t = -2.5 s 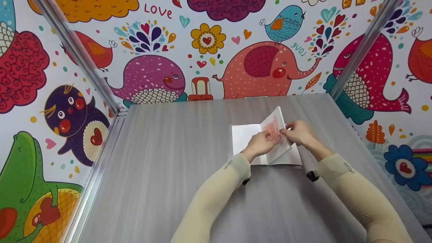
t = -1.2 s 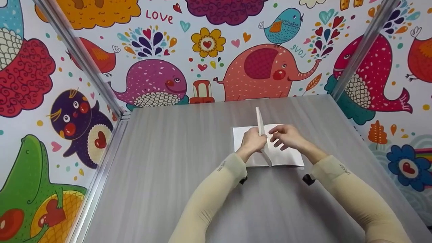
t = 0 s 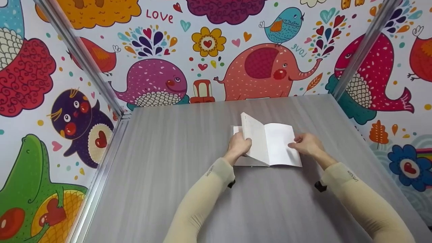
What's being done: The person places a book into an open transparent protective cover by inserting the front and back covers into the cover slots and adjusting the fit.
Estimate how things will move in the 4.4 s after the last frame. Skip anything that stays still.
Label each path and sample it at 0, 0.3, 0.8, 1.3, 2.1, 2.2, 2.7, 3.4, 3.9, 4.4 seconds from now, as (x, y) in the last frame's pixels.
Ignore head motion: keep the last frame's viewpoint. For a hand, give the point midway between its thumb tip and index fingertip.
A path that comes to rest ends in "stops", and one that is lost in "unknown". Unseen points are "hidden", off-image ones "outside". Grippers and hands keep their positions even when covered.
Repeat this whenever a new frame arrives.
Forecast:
pink paperback book: (267, 144) (266, 144) (266, 144) (265, 144) (265, 144) (265, 144) (265, 144) (263, 142) (260, 141) (258, 141)
left hand: (247, 142) (244, 146) (240, 151) (238, 156) (237, 157) (237, 155) (243, 145) (265, 141) (276, 138) (278, 139)
right hand: (291, 147) (293, 149) (295, 147) (294, 145) (294, 142) (294, 142) (291, 140) (284, 139) (277, 140) (274, 140)

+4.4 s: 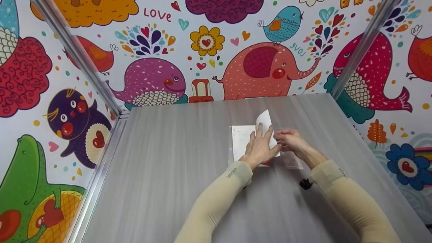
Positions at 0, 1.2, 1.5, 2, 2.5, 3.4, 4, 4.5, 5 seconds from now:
transparent plastic book cover: (285, 157) (279, 141) (279, 141) (280, 139) (280, 138) (279, 140) stops
right hand: (273, 140) (283, 156) (282, 157) (278, 149) (277, 150) (280, 149) (281, 148) (283, 147) (279, 157)

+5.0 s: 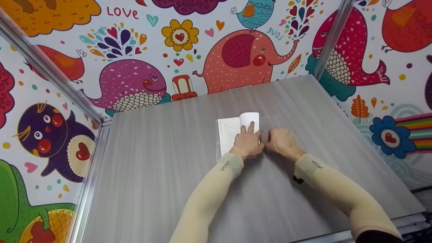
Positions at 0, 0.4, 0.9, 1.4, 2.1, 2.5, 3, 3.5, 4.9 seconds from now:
left hand: (262, 139) (263, 140) (261, 140) (258, 139) (259, 143) (256, 141) (260, 142) (260, 148) (260, 149)
right hand: (268, 145) (268, 146) (269, 143) (266, 142) (263, 138) (265, 137) (264, 138) (263, 150) (265, 153)

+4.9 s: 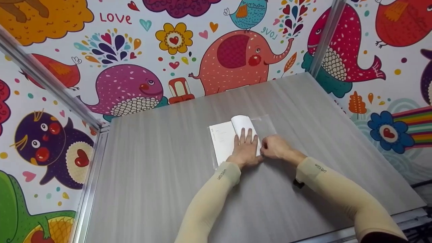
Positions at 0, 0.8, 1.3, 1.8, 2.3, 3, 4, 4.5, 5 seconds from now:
pink paperback book: (235, 139) (236, 140) (236, 140) (237, 140) (238, 141) (240, 141) (244, 142) (247, 142) (249, 142)
left hand: (259, 149) (252, 147) (257, 147) (259, 147) (257, 147) (250, 136) (254, 137) (262, 134) (267, 138)
right hand: (264, 153) (264, 152) (263, 153) (263, 152) (263, 153) (271, 142) (275, 143) (279, 142) (280, 141)

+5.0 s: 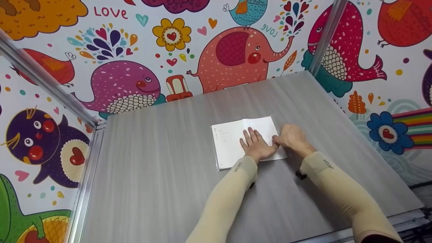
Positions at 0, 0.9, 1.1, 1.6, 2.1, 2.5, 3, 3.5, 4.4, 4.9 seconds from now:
pink paperback book: (247, 142) (248, 140) (247, 139) (243, 138) (237, 139) (234, 143) stops
transparent plastic book cover: (267, 138) (261, 136) (260, 135) (255, 134) (246, 135) (240, 139) (233, 145) stops
left hand: (266, 138) (253, 140) (250, 140) (250, 136) (253, 130) (245, 131) (232, 133) (220, 143) (222, 146) (236, 146)
right hand: (278, 141) (278, 135) (277, 132) (266, 129) (254, 127) (247, 130) (252, 134) (258, 135) (264, 139) (262, 138)

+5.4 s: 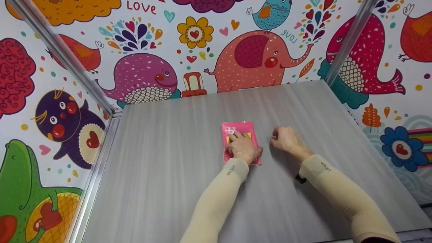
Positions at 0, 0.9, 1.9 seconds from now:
pink paperback book: (241, 143) (237, 140) (229, 133)
transparent plastic book cover: (241, 144) (237, 140) (229, 133)
left hand: (251, 145) (251, 144) (234, 135)

